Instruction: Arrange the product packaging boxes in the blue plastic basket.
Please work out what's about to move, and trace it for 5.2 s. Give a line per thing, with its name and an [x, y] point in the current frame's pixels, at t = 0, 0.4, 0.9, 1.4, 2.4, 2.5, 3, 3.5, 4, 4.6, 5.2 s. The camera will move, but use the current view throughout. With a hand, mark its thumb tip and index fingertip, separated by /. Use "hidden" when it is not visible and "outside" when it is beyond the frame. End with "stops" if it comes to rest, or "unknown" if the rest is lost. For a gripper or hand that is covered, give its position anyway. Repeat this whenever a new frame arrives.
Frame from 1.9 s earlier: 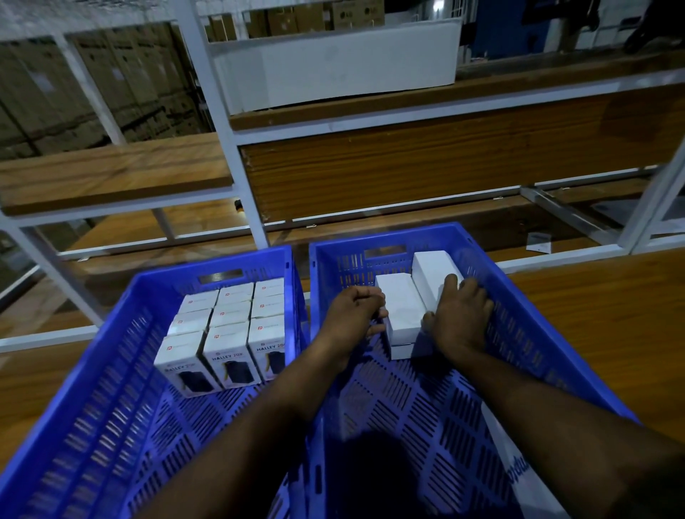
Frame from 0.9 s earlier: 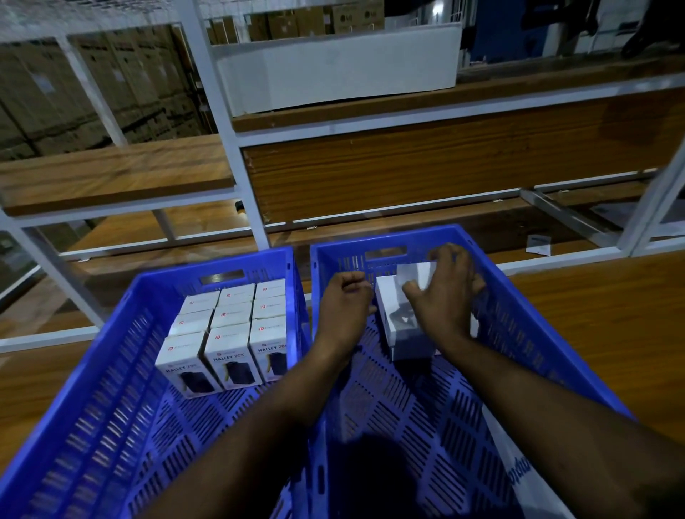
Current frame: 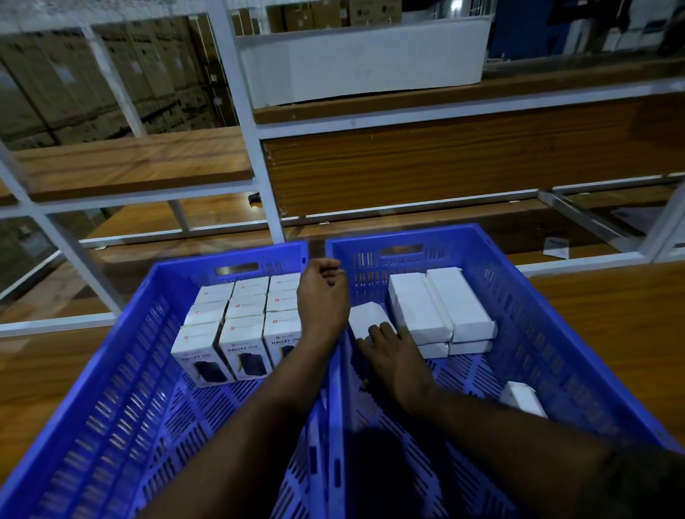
plain white box: [372, 327] [377, 324] [378, 313] [404, 342] stops
white box with blue lettering: [523, 402] [523, 402] [523, 402] [523, 402] [528, 470] [528, 469] [450, 374] [421, 341] [404, 307] [433, 298] [413, 285]
left hand: [337, 269]/[337, 262] [338, 271]/[339, 264] [340, 271]/[342, 265] [376, 289]/[374, 284] [388, 320]/[378, 303] [385, 316]/[380, 300] [416, 319]/[406, 305] [461, 349]/[415, 298] [397, 288]/[401, 287] [418, 308]/[386, 270] [377, 265]/[335, 255]
right hand: [376, 398]/[374, 356] [385, 385]/[378, 372] [369, 356]/[365, 338] [415, 318]/[413, 312] [490, 419]/[488, 390] [483, 419]/[478, 389] [431, 324]/[436, 315] [419, 271]/[424, 287] [414, 283]/[420, 277] [453, 261]/[460, 253] [440, 291]/[442, 274]

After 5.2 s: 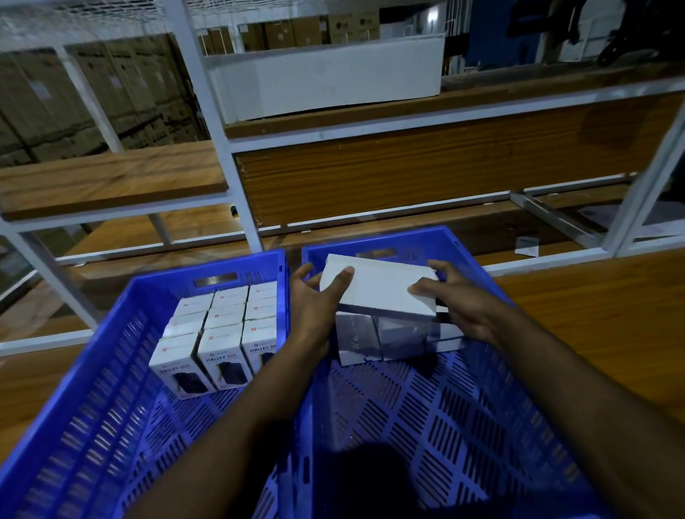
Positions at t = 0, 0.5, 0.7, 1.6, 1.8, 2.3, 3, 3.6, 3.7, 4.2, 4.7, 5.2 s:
white box with blue lettering: [379, 287] [357, 312] [355, 309] stops
left hand: [346, 270]/[307, 262] [366, 289]/[325, 265] [380, 317]/[355, 307] [374, 334]/[350, 323] [376, 339]/[355, 307] [384, 352]/[374, 301] [384, 374]/[377, 304] [381, 309]/[373, 288] [365, 280]/[364, 277] [211, 302]/[200, 292] [208, 322]/[189, 309] [214, 321]/[199, 306]
right hand: [407, 292]/[411, 276] [363, 321]/[359, 326] [362, 336]/[359, 341] [403, 317]/[406, 309] [415, 312]/[428, 300] [407, 318]/[424, 293] [407, 318]/[425, 291] [384, 292]/[398, 272] [365, 281]/[375, 258] [234, 302]/[248, 288] [221, 327]/[250, 299] [217, 322]/[246, 295]

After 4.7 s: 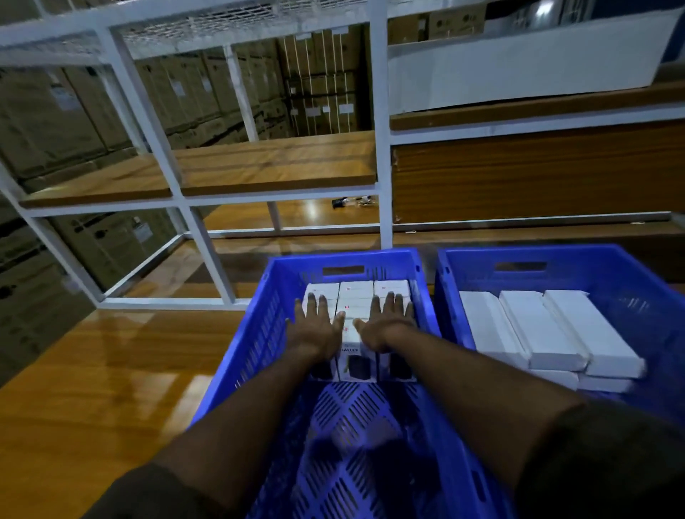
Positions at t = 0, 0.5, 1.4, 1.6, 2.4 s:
blue plastic basket: [573, 383] [573, 383] [578, 418] [578, 417] [560, 404]
left hand: [340, 312]/[319, 296] [345, 312]/[328, 294] [494, 340]/[481, 309] [483, 348]/[469, 303] [472, 331]/[449, 301]
right hand: [356, 319]/[380, 295] [352, 313]/[376, 291] [677, 333]/outside outside [635, 332]/[656, 306]

